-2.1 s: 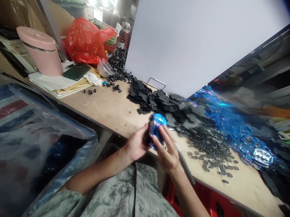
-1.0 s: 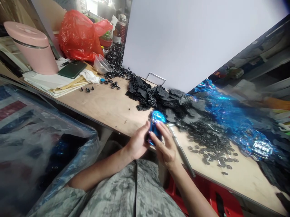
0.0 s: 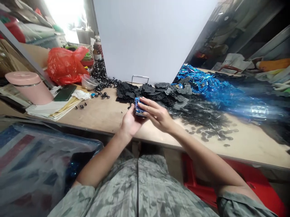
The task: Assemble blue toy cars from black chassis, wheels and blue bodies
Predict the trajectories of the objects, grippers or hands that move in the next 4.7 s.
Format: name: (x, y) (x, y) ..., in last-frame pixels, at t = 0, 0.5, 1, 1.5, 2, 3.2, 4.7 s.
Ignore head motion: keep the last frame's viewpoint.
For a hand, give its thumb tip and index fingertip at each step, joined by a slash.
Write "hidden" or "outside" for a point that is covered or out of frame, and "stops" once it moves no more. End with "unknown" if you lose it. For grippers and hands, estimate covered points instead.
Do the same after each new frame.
blue toy car: (140, 107) (145, 114) (143, 125) stops
left hand: (134, 104)/(141, 100) (140, 107)/(147, 105) (147, 130)/(146, 124) (145, 127)/(142, 125) (145, 126)/(144, 126) (145, 130)/(147, 125) (142, 128)/(144, 124)
right hand: (145, 114)/(137, 104) (146, 123)/(140, 114) (148, 125)/(147, 115) (147, 130)/(147, 126) (147, 128)/(146, 127) (149, 128)/(147, 125) (149, 126)/(146, 121)

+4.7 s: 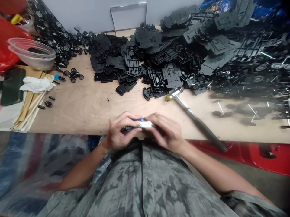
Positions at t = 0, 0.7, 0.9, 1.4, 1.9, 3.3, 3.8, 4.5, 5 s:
blue toy car: (140, 125) (142, 134) (148, 153) (149, 156) (148, 158) (152, 165) (147, 127) (142, 126) (141, 130)
left hand: (139, 129)/(139, 125) (145, 143)/(141, 127) (147, 151)/(149, 139) (148, 155)/(155, 143) (148, 158)/(156, 147) (145, 160)/(157, 147) (143, 138)/(139, 116) (145, 133)/(147, 116) (144, 131)/(143, 124)
right hand: (148, 127)/(143, 120) (156, 158)/(157, 128) (161, 176)/(158, 162) (162, 174)/(159, 165) (162, 178)/(160, 159) (172, 187)/(161, 178) (168, 143)/(172, 131) (150, 146)/(153, 140) (147, 136)/(146, 128)

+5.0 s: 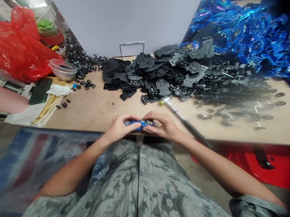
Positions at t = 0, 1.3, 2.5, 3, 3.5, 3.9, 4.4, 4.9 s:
blue toy car: (139, 124) (137, 122) (140, 122) (140, 121) (137, 121) (135, 122) (132, 123) (136, 123)
left hand: (141, 124)/(141, 121) (141, 125)/(138, 121) (142, 124)/(142, 120) (142, 123)/(142, 119) (141, 124)/(139, 118) (142, 125)/(137, 119) (142, 125)/(135, 113) (141, 124)/(137, 118)
right hand: (143, 128)/(143, 122) (143, 126)/(138, 119) (144, 127)/(142, 118) (144, 124)/(142, 118) (147, 128)/(140, 122) (142, 118)/(137, 119) (140, 122)/(137, 122) (141, 125)/(139, 119)

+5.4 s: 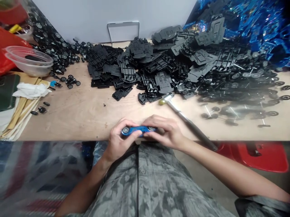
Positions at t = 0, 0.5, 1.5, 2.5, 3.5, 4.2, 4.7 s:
small mallet with yellow tip: (187, 122) (187, 122) (187, 122) (187, 122) (187, 122) (187, 122) (195, 127)
left hand: (140, 131)/(137, 129) (140, 132)/(139, 129) (142, 135)/(140, 129) (138, 134)/(135, 130) (144, 134)/(143, 126) (142, 132)/(142, 126) (142, 129)/(136, 121)
right hand: (144, 134)/(141, 128) (145, 136)/(142, 129) (147, 140)/(144, 129) (146, 137)/(143, 132) (153, 136)/(153, 120) (151, 132)/(149, 125) (201, 140)/(198, 135)

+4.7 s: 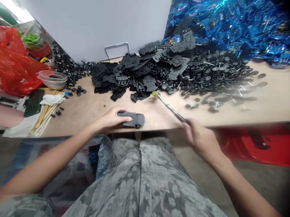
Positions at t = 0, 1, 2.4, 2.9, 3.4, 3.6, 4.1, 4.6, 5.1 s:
blue toy car: (131, 119) (130, 119) (140, 124) (139, 121) (131, 121) (130, 120) (136, 116) (137, 122) (136, 121)
small mallet with yellow tip: (177, 115) (161, 135) (174, 112) stops
left hand: (133, 119)/(130, 116) (133, 122)/(130, 117) (145, 126)/(146, 119) (136, 121)/(138, 115) (131, 123)/(130, 118) (130, 122)/(129, 118) (138, 124)/(133, 112) (140, 126)/(137, 118) (140, 122)/(137, 120)
right hand: (183, 125)/(183, 123) (176, 156)/(173, 143) (145, 124)/(144, 121) (142, 123)/(143, 118) (135, 123)/(133, 121) (134, 122)/(132, 120) (142, 117)/(144, 111) (144, 123)/(144, 118) (140, 124)/(140, 120)

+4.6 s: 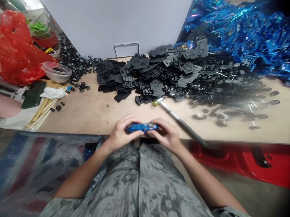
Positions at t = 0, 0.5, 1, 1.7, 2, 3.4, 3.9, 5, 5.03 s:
blue toy car: (141, 128) (140, 127) (144, 121) (143, 126) (144, 119) (140, 129) (136, 106) (139, 123) (139, 122)
small mallet with yellow tip: (179, 122) (179, 122) (179, 122) (179, 122) (179, 122) (179, 122) (179, 122) (179, 134) (181, 132)
left hand: (144, 133)/(142, 124) (144, 129)/(142, 126) (140, 124)/(140, 112) (142, 129)/(145, 122) (142, 123)/(138, 109) (144, 134)/(148, 124) (133, 111)/(141, 105) (139, 130)/(139, 117) (139, 130)/(139, 117)
right hand: (148, 130)/(149, 124) (145, 131)/(145, 127) (151, 135)/(145, 134) (149, 129)/(146, 123) (149, 125)/(149, 120) (144, 133)/(141, 130) (157, 131)/(162, 118) (182, 155)/(178, 138) (182, 154)/(178, 138)

